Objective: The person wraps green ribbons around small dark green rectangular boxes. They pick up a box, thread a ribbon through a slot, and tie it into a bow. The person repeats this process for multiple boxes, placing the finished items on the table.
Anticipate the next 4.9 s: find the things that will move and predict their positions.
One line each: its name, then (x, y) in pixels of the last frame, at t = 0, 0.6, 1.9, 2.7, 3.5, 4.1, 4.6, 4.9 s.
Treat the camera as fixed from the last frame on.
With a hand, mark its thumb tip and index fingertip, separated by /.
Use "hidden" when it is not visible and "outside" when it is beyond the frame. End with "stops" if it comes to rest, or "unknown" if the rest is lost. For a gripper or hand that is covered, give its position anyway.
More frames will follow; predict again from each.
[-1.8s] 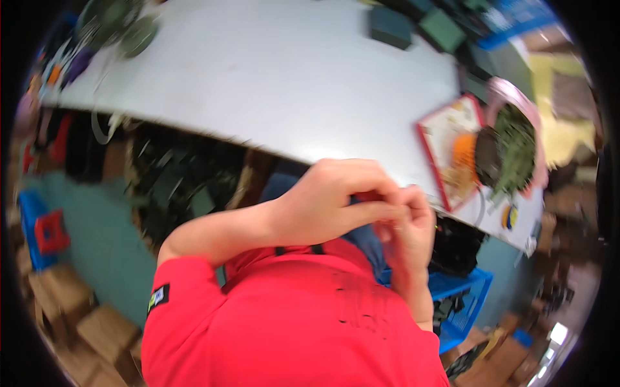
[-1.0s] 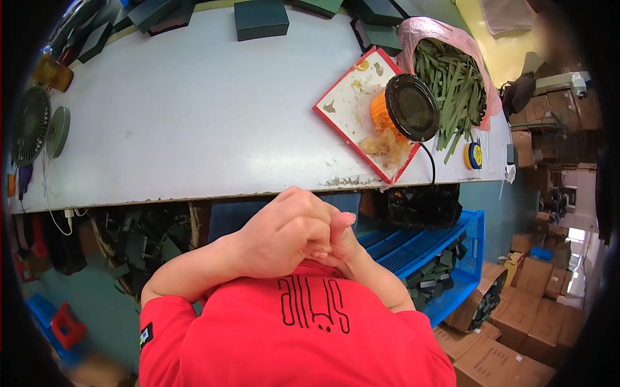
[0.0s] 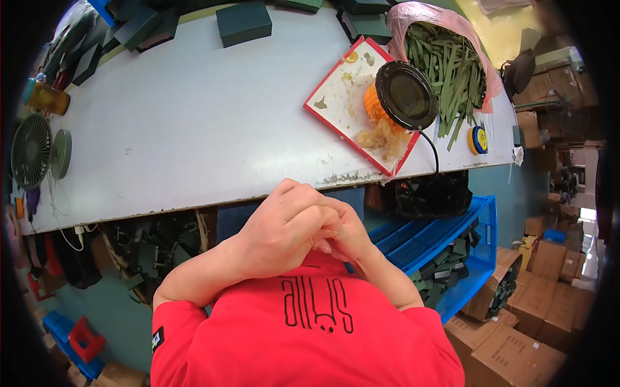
dark green rectangular box: (368, 5) (368, 5) (333, 6) (309, 20) (195, 101) stops
left hand: (324, 227)/(331, 225) (306, 219)/(307, 208) (307, 20)/(342, 10) (296, 30)/outside (410, 206)/(405, 204) (418, 225)/(412, 219) (356, 213)/(353, 208) (360, 233)/(378, 218)
right hand: (328, 211)/(307, 219) (333, 219)/(334, 223) (445, 186)/(446, 183) (449, 187)/(454, 179) (401, 218)/(403, 213) (401, 256)/(398, 243) (482, 219)/(488, 214) (488, 203)/(484, 203)

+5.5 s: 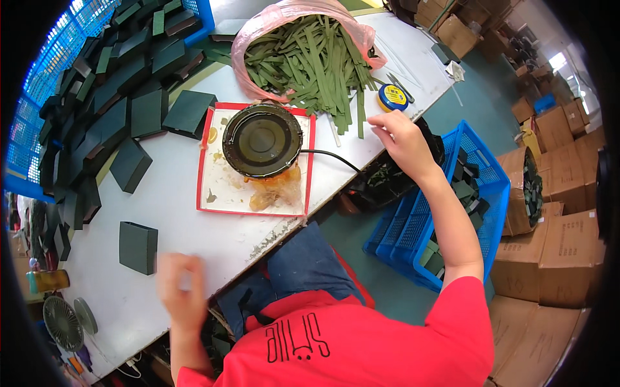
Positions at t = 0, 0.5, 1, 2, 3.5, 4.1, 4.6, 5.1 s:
dark green rectangular box: (138, 248) (147, 247) (170, 259) (176, 247) hidden hidden (199, 252) (211, 254)
green ribbon strip: (360, 115) (360, 115) (358, 105) (344, 87) (307, 158) (303, 158) (308, 167) (294, 171)
left hand: (196, 264)/(197, 265) (157, 258)/(129, 235) (184, 287)/(160, 238) (200, 271)/(155, 225) unknown
right hand: (378, 128)/(375, 122) (360, 110)/(355, 106) (362, 126)/(360, 119) (349, 72)/(343, 69) (310, 157)/(309, 165) (312, 155)/(317, 164) (315, 170)/(316, 175) (298, 169)/(302, 177)

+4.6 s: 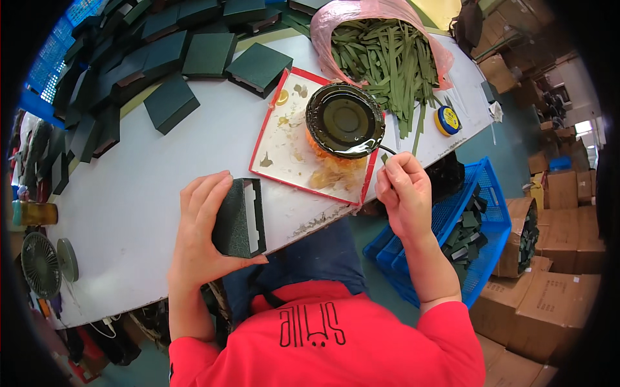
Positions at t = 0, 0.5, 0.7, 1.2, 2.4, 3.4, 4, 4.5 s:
dark green rectangular box: (239, 218) (253, 223) (253, 223) (256, 225) (280, 234) (255, 233) (263, 239) (251, 235)
green ribbon strip: (385, 160) (365, 159) (362, 158) (387, 168) (304, 271) (292, 249) (292, 257) (288, 248)
left hand: (263, 255)/(231, 178) (275, 264)/(247, 182) unknown
right hand: (390, 164)/(387, 169) (370, 159)/(369, 167) (367, 157)/(365, 165) (386, 173)/(384, 176) (296, 255)/(308, 260) (425, 198)/(423, 187) (312, 239)/(311, 236) (481, 184)/(469, 177)

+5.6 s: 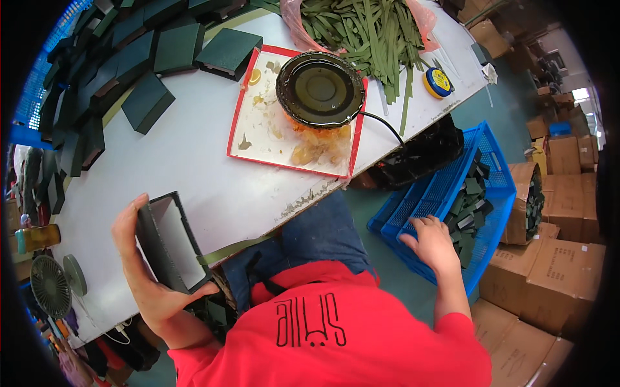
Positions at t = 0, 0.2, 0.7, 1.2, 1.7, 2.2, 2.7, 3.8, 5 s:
dark green rectangular box: (172, 244) (222, 231) (230, 254) (232, 244) (262, 239) (264, 239) (260, 237) (266, 242) (260, 238)
green ribbon strip: (232, 250) (266, 246) (326, 227) (316, 210) (325, 207) (325, 198) (324, 205) (319, 253) (312, 235)
left hand: (224, 288)/(133, 201) (265, 274)/(191, 186) (261, 290)/(217, 216) (258, 280)/(219, 207) (284, 275)/(261, 202) (285, 275)/(264, 202) (281, 273)/(257, 198) (285, 279)/(269, 195) (279, 272)/(260, 197)
right hand: (411, 239)/(419, 226) (352, 265)/(341, 256) (362, 199)/(338, 189) (363, 151)/(349, 149) (354, 136)/(345, 142) (349, 125)/(341, 139) (354, 143)/(348, 152) (293, 218)/(306, 225) (337, 169)/(313, 158)

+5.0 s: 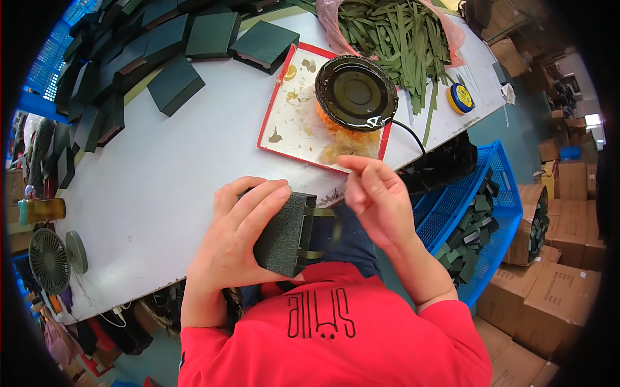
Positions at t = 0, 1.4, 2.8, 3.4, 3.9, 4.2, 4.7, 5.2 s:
dark green rectangular box: (285, 232) (257, 233) (177, 215) (151, 197) (192, 204) (203, 205) (227, 202) (227, 202)
green ribbon strip: (336, 233) (325, 235) (177, 141) (182, 169) (190, 197) (196, 216) (223, 214) (224, 214)
green ribbon strip: (430, 116) (430, 116) (430, 116) (430, 116) (430, 116) (426, 143) (383, 187) (374, 137)
left hand: (298, 268)/(290, 191) (282, 276)/(249, 185) (171, 209)/(152, 185) (166, 206)/(157, 226) (203, 235)/(184, 173) (218, 233)/(191, 168) (238, 230)/(222, 169) (243, 230)/(223, 170)
right hand: (366, 171)/(343, 159) (429, 169)/(416, 170) (451, 146)/(452, 144) (428, 146)/(431, 145) (432, 154)/(431, 141) (443, 154)/(440, 150) (385, 155)/(379, 155) (377, 133)/(370, 140)

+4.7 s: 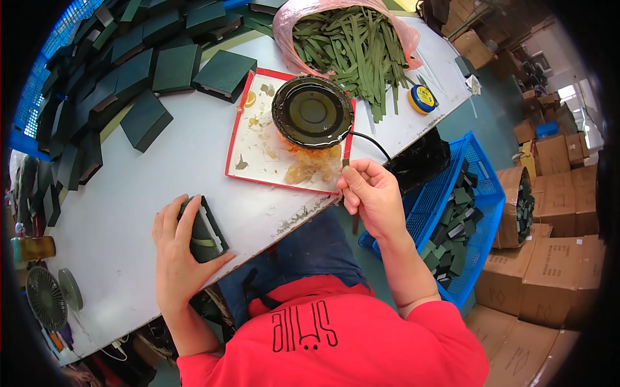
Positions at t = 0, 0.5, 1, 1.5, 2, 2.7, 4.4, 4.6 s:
dark green rectangular box: (204, 230) (205, 230) (205, 229) (241, 241) (251, 245) (237, 235) stops
green ribbon strip: (202, 242) (203, 241) (202, 240) (240, 257) (250, 260) (237, 252) (230, 258) (230, 257)
green ribbon strip: (351, 198) (337, 151) (340, 152) (269, 257) (277, 268) (274, 243) (311, 216) (316, 214)
left hand: (219, 256)/(196, 199) (223, 255)/(197, 200) (225, 255)/(194, 196) (260, 270)/(239, 195) (267, 275)/(252, 200) (261, 264)/(230, 186) (261, 271)/(226, 198) (262, 271)/(226, 197)
right hand: (348, 168)/(343, 168) (338, 148)/(333, 155) (343, 155)/(344, 163) (275, 258)/(281, 257) (270, 258)/(283, 263) (304, 226)/(300, 227) (336, 146)/(329, 157) (340, 148)/(333, 158)

